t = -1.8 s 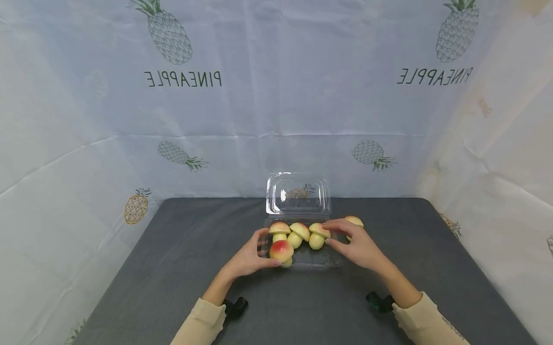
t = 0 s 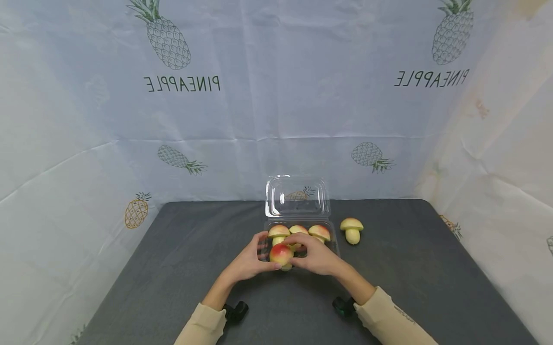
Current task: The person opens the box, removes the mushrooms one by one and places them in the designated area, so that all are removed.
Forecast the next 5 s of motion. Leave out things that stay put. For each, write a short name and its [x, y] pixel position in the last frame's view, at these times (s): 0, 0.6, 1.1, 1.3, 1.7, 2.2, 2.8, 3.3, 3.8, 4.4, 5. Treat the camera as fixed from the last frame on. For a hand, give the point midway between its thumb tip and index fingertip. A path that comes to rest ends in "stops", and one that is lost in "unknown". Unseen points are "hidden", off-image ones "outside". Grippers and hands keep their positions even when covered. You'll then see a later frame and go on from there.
toy mushroom with bright red patch on cap: [282, 256] [282, 256] [285, 254] [287, 253] [291, 252] [298, 249] [314, 245] [326, 241] [336, 239] [348, 234] [359, 226]
right hand: [284, 256] [280, 258] [283, 256] [284, 254] [289, 252] [297, 249] [314, 244] [328, 240] [340, 237] [354, 232] [367, 223]

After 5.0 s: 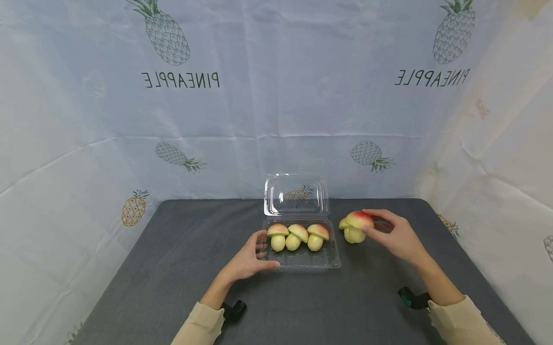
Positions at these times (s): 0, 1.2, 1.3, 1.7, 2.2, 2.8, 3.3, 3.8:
toy mushroom with bright red patch on cap: [359, 225] [371, 225] [372, 225] [374, 225] [374, 228] stops
right hand: [366, 222] [379, 221] [379, 221] [381, 220] [379, 221] [378, 224] [380, 222] [380, 218]

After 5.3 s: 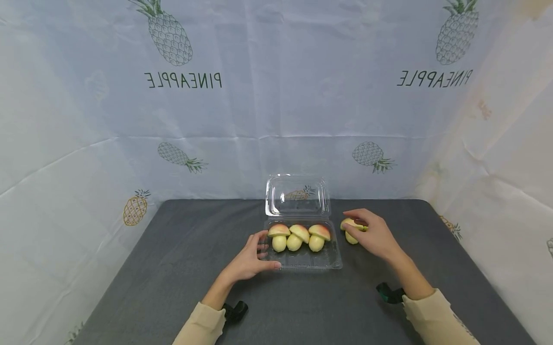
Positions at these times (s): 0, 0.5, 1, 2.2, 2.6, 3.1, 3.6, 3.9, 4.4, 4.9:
yellow toy mushroom with reddish cap: [318, 238] [318, 238] [318, 238] [317, 238] [318, 237] [320, 234] [326, 233] [333, 232] [349, 233] [367, 230]
right hand: [345, 222] [331, 226] [321, 228] [315, 233] [317, 232] [321, 227] [327, 225] [334, 224] [351, 225] [371, 222]

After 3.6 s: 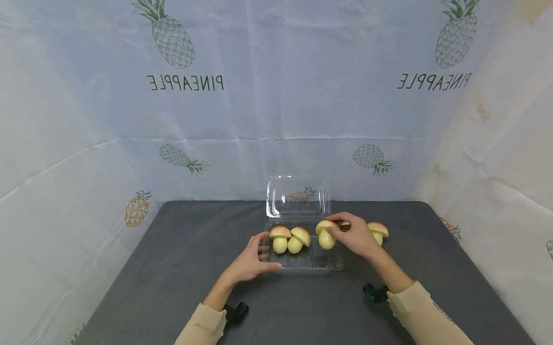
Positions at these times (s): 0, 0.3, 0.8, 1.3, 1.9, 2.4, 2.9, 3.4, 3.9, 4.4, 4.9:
yellow toy mushroom with reddish cap: [327, 234] [333, 233] [350, 234] [367, 231] [388, 222] [396, 225] [397, 229] [397, 235] stops
right hand: [327, 226] [334, 226] [351, 227] [372, 223] [395, 216] [405, 218] [406, 222] [404, 228] [402, 230] [402, 229] [399, 224]

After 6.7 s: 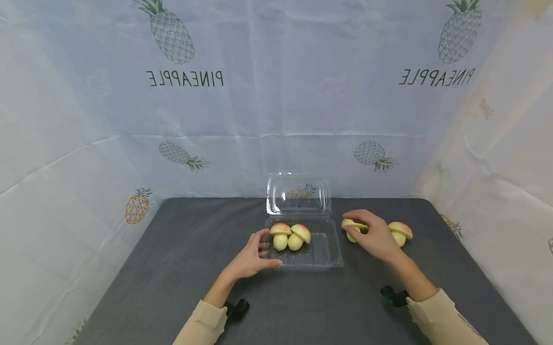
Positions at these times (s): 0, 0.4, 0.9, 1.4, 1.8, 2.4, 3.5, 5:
yellow toy mushroom with pale orange cap: [298, 237] [298, 237] [298, 237] [298, 237] [298, 237] [297, 237] [301, 235] [328, 236]
right hand: [345, 224] [333, 226] [320, 229] [309, 229] [304, 229] [298, 231] [302, 227] [330, 229]

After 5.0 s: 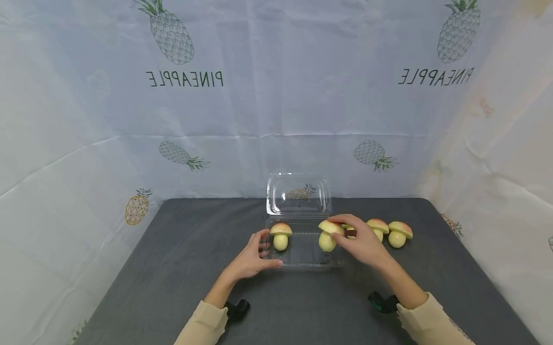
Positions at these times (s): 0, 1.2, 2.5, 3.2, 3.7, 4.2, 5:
yellow toy mushroom with pale orange cap: [328, 236] [358, 245] [364, 253] stops
right hand: [330, 229] [361, 240] [365, 247] [366, 239] [360, 236] [349, 232] [321, 230]

